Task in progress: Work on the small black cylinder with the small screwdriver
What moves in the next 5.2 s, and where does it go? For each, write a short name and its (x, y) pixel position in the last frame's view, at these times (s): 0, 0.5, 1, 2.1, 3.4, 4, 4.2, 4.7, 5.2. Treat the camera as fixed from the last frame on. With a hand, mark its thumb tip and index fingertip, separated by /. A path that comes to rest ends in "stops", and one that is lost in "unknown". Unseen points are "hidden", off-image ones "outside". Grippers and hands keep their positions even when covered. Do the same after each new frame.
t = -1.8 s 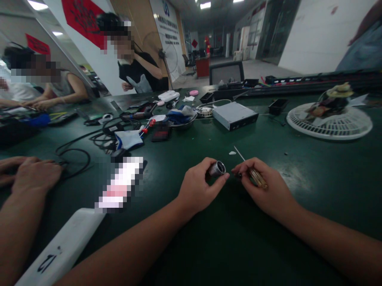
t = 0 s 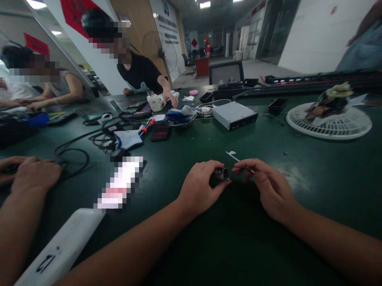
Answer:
small black cylinder: (220, 174) (214, 175) (214, 175) (215, 176) (210, 173) (212, 177) stops
small screwdriver with amber handle: (248, 169) (246, 180) (248, 181) (247, 185) (242, 183) (244, 187) (246, 185) stops
small round end cap: (226, 174) (220, 175) (220, 175) (220, 176) (216, 173) (218, 176) stops
left hand: (228, 182)/(224, 170) (219, 178)/(216, 171) (219, 179)/(216, 171) (218, 179)/(217, 172) (217, 176)/(213, 168) (217, 179)/(215, 171) stops
right hand: (251, 171)/(235, 169) (257, 178)/(233, 181) (251, 175)/(235, 183) (246, 174)/(235, 187) (245, 179)/(237, 188) (246, 181)/(242, 195) stops

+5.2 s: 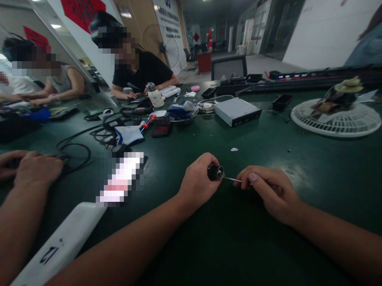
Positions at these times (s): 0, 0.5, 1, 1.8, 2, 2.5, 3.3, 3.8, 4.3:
small black cylinder: (215, 172) (216, 175) (216, 175) (214, 169) (215, 168) (219, 173) (225, 180) (226, 182) (216, 170)
small screwdriver with amber handle: (251, 184) (252, 180) (251, 184) (253, 168) (246, 172) (248, 171) (256, 170) (252, 169) (248, 165)
small round end cap: (220, 172) (221, 176) (222, 175) (229, 179) (229, 179) (231, 179) (232, 180) (232, 182) (222, 169)
left hand: (219, 175)/(218, 169) (219, 177)/(219, 171) (218, 176)/(220, 171) (216, 172)/(219, 164) (218, 172)/(219, 165) (223, 178)/(223, 170) (235, 188)/(236, 174) (237, 192)/(238, 175) (220, 174)/(219, 165)
right hand: (247, 177)/(242, 191) (250, 167)/(245, 186) (248, 172)/(245, 189) (248, 168)/(242, 170) (235, 179)/(232, 177) (237, 183)/(246, 183) (239, 181)/(252, 185) (235, 179)/(246, 179) (248, 168)/(236, 159)

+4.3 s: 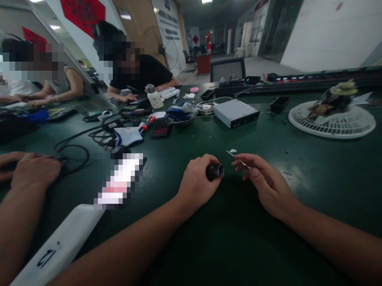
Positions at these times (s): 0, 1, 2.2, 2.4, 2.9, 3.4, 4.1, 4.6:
small black cylinder: (215, 171) (215, 171) (214, 173) (217, 175) (213, 167) (211, 160) stops
small screwdriver with amber handle: (247, 166) (250, 181) (248, 181) (253, 182) (260, 170) (244, 174) (249, 174) (247, 170)
small round end cap: (221, 170) (221, 171) (221, 172) (224, 175) (229, 179) (228, 179) (224, 171) (224, 170)
left hand: (219, 175)/(219, 166) (219, 176)/(218, 168) (221, 178)/(220, 172) (219, 178)/(221, 172) (218, 172)/(217, 165) (218, 164)/(216, 152) stops
right hand: (247, 169)/(235, 160) (245, 173)/(232, 179) (246, 174)/(234, 183) (246, 174)/(237, 188) (251, 169)/(245, 176) (235, 185)/(233, 181) (234, 186)/(242, 182) (240, 182)/(242, 177)

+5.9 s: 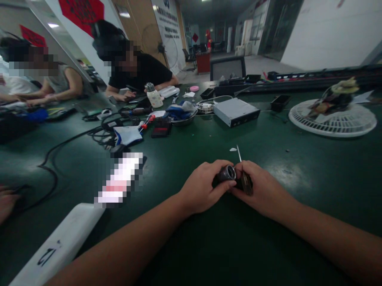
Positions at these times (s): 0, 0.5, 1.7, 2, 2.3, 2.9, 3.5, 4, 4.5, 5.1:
small black cylinder: (226, 175) (228, 179) (222, 177) (223, 180) (224, 181) (228, 174) (212, 167) (213, 169) (215, 170) (216, 173)
small screwdriver with amber handle: (244, 172) (248, 171) (260, 169) (258, 166) (253, 168) (254, 165) (249, 180) (250, 184) stops
small round end cap: hidden hidden (230, 177) (229, 182) (230, 183) (232, 173) (217, 166) (219, 169) (220, 170) (223, 174)
left hand: (232, 182)/(233, 169) (236, 192)/(239, 173) (229, 183)/(226, 174) (229, 186)/(229, 177) (230, 188)/(230, 177) (234, 182)/(235, 168) (217, 171)/(214, 162) (218, 173)/(217, 165) (219, 173)/(219, 165) (220, 177)/(220, 168)
right hand: (233, 188)/(238, 180) (238, 184)/(242, 178) (238, 180)/(253, 181) (235, 181)/(252, 177) (233, 182)/(245, 176) (238, 171)/(237, 164) (250, 181)/(232, 179) (242, 182)/(229, 184) (242, 179)/(231, 181) (243, 177)/(238, 185)

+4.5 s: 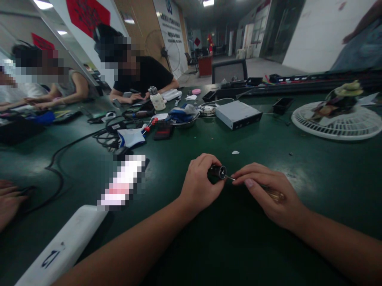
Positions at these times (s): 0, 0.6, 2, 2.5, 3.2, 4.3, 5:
small black cylinder: (217, 172) (219, 176) (219, 168) (211, 160) (222, 177) (229, 185) (219, 166)
small screwdriver with amber handle: (255, 188) (255, 186) (264, 174) (247, 175) (252, 176) (252, 172) (257, 180)
small round end cap: (223, 172) (226, 177) (241, 185) (238, 184) (232, 180) (234, 186) (223, 166)
left hand: (221, 176)/(221, 168) (223, 179)/(223, 171) (224, 174)/(222, 164) (217, 161)/(215, 153) (222, 182)/(223, 170) (229, 186)/(233, 181) (219, 171)/(223, 161)
right hand: (245, 182)/(234, 184) (246, 180)/(241, 188) (266, 163)/(252, 174) (241, 186)/(240, 184) (242, 187)/(248, 191) (237, 184)/(244, 180) (258, 177)/(239, 176)

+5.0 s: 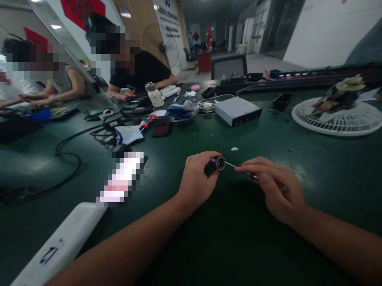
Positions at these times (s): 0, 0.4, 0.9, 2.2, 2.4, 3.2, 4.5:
small black cylinder: (217, 164) (217, 167) (217, 167) (187, 149) (166, 147) (185, 150) (222, 184)
small screwdriver with amber handle: (255, 176) (254, 178) (257, 179) (246, 174) (246, 174) (246, 172) (244, 177)
small round end cap: (221, 163) (222, 167) (222, 167) hidden hidden hidden (229, 184)
left hand: (217, 169)/(221, 158) (217, 171)/(222, 160) (217, 171)/(222, 161) (186, 153)/(184, 150) (165, 150)/(162, 147) (184, 154)/(182, 150) (226, 190)/(222, 181)
right hand: (256, 174)/(237, 172) (255, 174)/(237, 175) (257, 171)/(240, 178) (238, 173)/(233, 178) (239, 174)/(234, 178) (237, 181)/(236, 180) (241, 188)/(241, 192)

